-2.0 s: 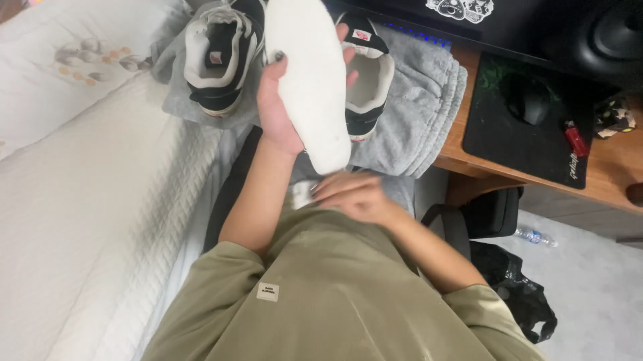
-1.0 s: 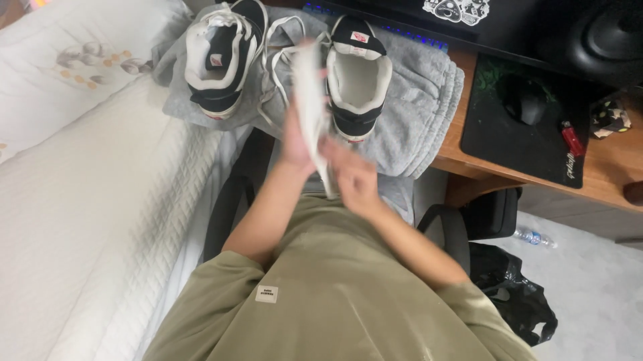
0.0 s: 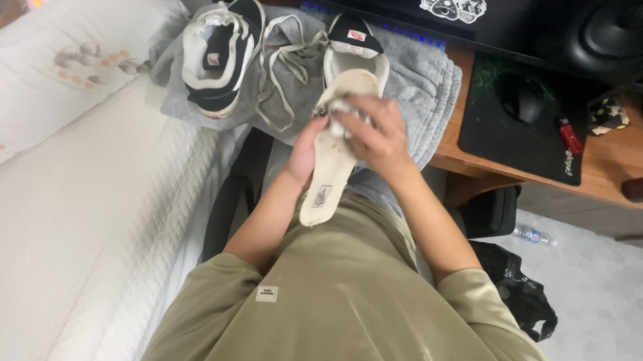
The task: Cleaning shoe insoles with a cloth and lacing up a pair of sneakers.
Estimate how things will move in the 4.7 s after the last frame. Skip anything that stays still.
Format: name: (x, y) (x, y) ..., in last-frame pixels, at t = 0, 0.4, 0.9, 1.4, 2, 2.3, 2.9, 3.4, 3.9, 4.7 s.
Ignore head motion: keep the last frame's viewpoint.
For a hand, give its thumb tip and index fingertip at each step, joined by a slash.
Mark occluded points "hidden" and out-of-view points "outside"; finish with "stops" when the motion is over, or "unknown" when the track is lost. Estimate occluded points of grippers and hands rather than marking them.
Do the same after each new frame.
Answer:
cream shoe insole: (335, 150) (336, 154) (315, 124) (346, 81) (436, 116) (429, 104) stops
white cleaning cloth: (341, 117) (339, 120) (333, 206) (372, 185) (464, 150) (392, 68) hidden hidden hidden hidden
unlaced black and white sneaker: (357, 58) (357, 58) (357, 58) (357, 58) (357, 58) (349, 71) (343, 49) (343, 63) (346, 68) (338, 60)
left hand: (333, 112)/(355, 111) (328, 95)/(359, 103) (284, 82)/(328, 74) (313, 45)/(357, 39) (434, 89)/(441, 47) (350, 103)/(338, 72) (355, 113)/(335, 61) (341, 74)/(330, 58) (340, 16)/(324, 2) (342, 17)/outside
right hand: (343, 122)/(336, 118) (342, 130)/(335, 123) (342, 214)/(316, 199) (376, 190)/(371, 177) (477, 154)/(489, 147) (388, 88)/(397, 67) (348, 98)/(343, 90) (353, 99)/(358, 101) (346, 54)/(343, 54) (353, 89)/(354, 85)

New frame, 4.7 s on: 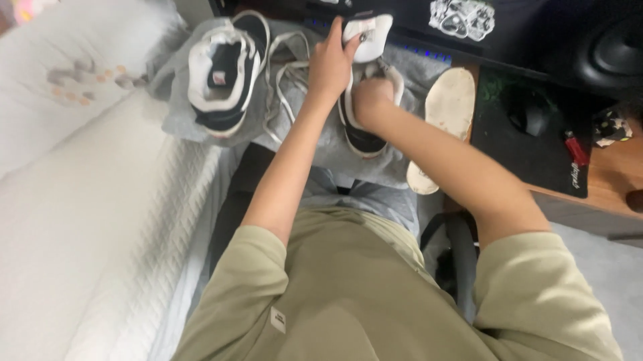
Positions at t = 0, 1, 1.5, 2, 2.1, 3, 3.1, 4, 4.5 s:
white cleaning cloth: hidden hidden hidden hidden hidden (393, 62) (398, 96) (410, 1) (385, 58)
unlaced black and white sneaker: (368, 92) (372, 92) (380, 92) (383, 93) (381, 92) (386, 91) (383, 90) (380, 86) (374, 83)
left hand: (357, 36)/(339, 17) (355, 43)/(349, 29) (356, 46)/(350, 37) (354, 44)/(350, 30) (354, 45)/(341, 27) (353, 41)/(330, 31) (353, 42)/(331, 30) (347, 84)/(364, 61) (345, 84)/(351, 71)
right hand: (364, 105)/(365, 101) (376, 86)/(373, 86) (370, 83)/(350, 72) (376, 80)/(354, 62) (376, 90)/(356, 69) (391, 76)/(390, 86) (390, 111)/(385, 115) (398, 9)/outside (384, 70)/(372, 64)

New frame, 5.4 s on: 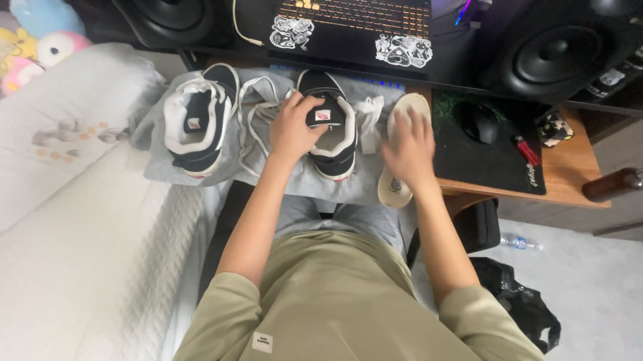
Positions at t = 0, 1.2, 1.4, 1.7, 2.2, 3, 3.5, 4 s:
cream shoe insole: (404, 150) (345, 154) (327, 141) (318, 136) (324, 130) (329, 136) (335, 135) (327, 134)
left hand: (325, 129)/(322, 104) (327, 94)/(307, 84) (326, 98)/(307, 86) (319, 100)/(310, 82) (330, 151)/(329, 121) (353, 137)/(329, 106) (345, 154)/(334, 122) (322, 111)/(322, 78)
right hand: (384, 143)/(397, 112) (358, 175)/(342, 155) (332, 161)/(343, 172) (350, 134)/(356, 144) (345, 133)/(346, 129) (320, 154)/(338, 152) (333, 162)/(349, 148) (335, 148)/(343, 148)

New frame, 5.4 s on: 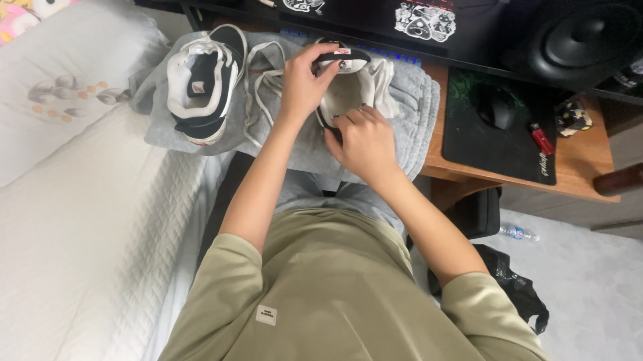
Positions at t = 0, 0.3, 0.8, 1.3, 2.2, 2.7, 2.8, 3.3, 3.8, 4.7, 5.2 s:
white cleaning cloth: (382, 83) (382, 83) (382, 83) (382, 83) (382, 83) (382, 83) (382, 83) (382, 83) (382, 83) (471, 79) (425, 137)
unlaced black and white sneaker: (344, 94) (346, 103) (353, 100) (353, 104) (352, 104) (349, 110) (348, 109) (347, 105) (345, 101) (366, 96) (402, 82)
left hand: (337, 62)/(339, 48) (336, 60)/(339, 48) (340, 55)/(341, 42) (338, 54)/(339, 43) (338, 52)/(338, 40) (342, 52)/(340, 39) (340, 51)/(338, 39) (331, 78)/(342, 42) (336, 100)/(337, 81) (361, 72)/(351, 65) (391, 69)/(380, 69)
right hand: (328, 128)/(338, 128) (328, 124)/(345, 128) (324, 129)/(341, 127) (327, 133)/(344, 129) (350, 122)/(348, 115) (343, 119)/(344, 111) (343, 118)/(336, 101) (343, 120)/(342, 110) (360, 104)/(370, 98) (483, 70)/(481, 66) (449, 129)/(444, 110)

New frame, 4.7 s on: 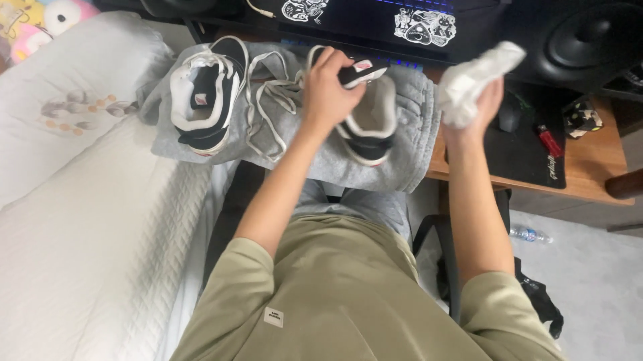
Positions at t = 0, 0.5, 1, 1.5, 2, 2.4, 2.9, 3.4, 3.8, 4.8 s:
white cleaning cloth: (472, 82) (426, 142) (381, 162) (368, 167) (360, 160) (356, 162) (367, 77) (319, 168) (371, 159) (338, 153)
unlaced black and white sneaker: (360, 105) (394, 93) (375, 109) stops
white shoelace: (271, 98) (271, 98) (271, 98) (278, 89) (297, 64) (315, 117) (309, 96) (313, 101) (325, 91) (317, 86)
left hand: (361, 78)/(351, 71) (390, 74)/(379, 75) (308, 74)/(313, 64) (268, 89)/(267, 87) (331, 14)/(327, 10) (324, 153)/(326, 134) (293, 123)/(295, 128) (305, 68)/(316, 71) (299, 79)/(305, 83) (349, 99)/(356, 109)
right hand: (485, 72)/(484, 68) (452, 133)/(446, 113) (395, 151)/(392, 135) (385, 154)/(376, 142) (380, 140)/(357, 134) (353, 130)/(341, 130) (386, 31)/(374, 49) (314, 142)/(317, 122) (365, 126)/(354, 119) (336, 139)/(332, 126)

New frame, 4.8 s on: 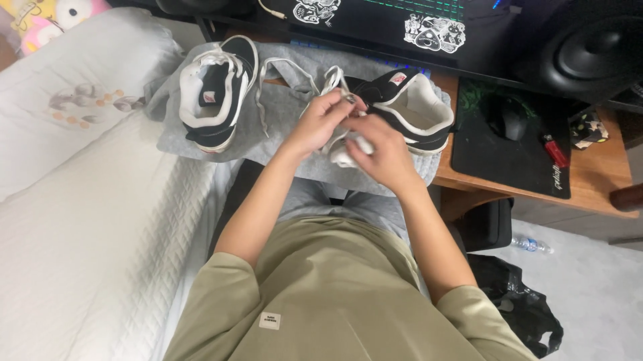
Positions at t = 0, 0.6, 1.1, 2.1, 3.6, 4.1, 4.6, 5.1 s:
white cleaning cloth: (349, 150) (377, 117) (410, 113) (403, 109) (379, 131) (377, 149) (382, 150) (375, 148)
left hand: (357, 99)/(363, 110) (366, 120)/(362, 132) (355, 112)/(358, 134) (360, 114)/(367, 135) (361, 117)/(372, 133) (373, 124)/(377, 121) (381, 138)/(380, 121) (373, 125)/(376, 121)
right hand: (343, 139)/(339, 126) (370, 113)/(374, 104) (434, 110)/(435, 110) (426, 90)/(414, 89) (382, 117)/(380, 109) (382, 123)/(377, 135) (380, 124)/(371, 133) (377, 125)/(370, 144)

